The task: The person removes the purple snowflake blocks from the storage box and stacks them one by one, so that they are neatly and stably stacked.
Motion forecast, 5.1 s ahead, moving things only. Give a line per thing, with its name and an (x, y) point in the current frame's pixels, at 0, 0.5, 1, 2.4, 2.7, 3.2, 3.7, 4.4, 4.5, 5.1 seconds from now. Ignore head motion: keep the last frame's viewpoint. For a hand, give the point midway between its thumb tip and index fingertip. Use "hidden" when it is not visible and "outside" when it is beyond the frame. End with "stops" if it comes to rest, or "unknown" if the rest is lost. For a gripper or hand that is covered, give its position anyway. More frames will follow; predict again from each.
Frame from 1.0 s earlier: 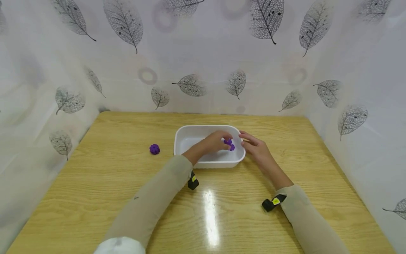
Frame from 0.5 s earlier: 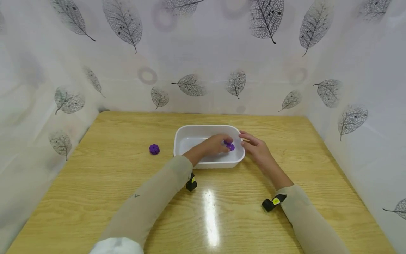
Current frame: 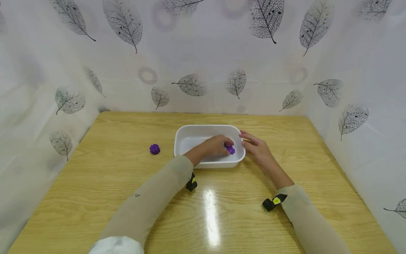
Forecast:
purple snowflake block: (231, 150) (231, 151) (231, 151) (231, 141) (222, 134) (199, 131) (172, 134) (153, 143) stops
left hand: (231, 149) (232, 152) (232, 152) (232, 142) (223, 134) (200, 132) (172, 134) (153, 143) (153, 143) (152, 146)

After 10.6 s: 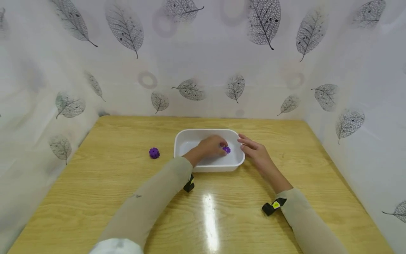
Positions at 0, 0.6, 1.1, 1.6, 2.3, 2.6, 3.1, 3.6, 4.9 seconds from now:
purple snowflake block: (226, 150) (227, 151) (225, 149) (227, 149) (217, 136) (198, 136) (172, 137) (157, 142) (153, 150)
left hand: (227, 150) (227, 151) (227, 150) (227, 150) (218, 137) (199, 137) (174, 138) (158, 142) (153, 150)

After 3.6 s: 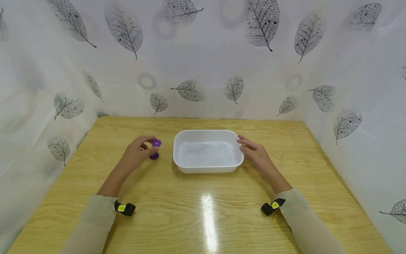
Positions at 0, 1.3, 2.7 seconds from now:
purple snowflake block: (156, 143) (152, 151) (153, 151)
left hand: (157, 143) (152, 151) (152, 151)

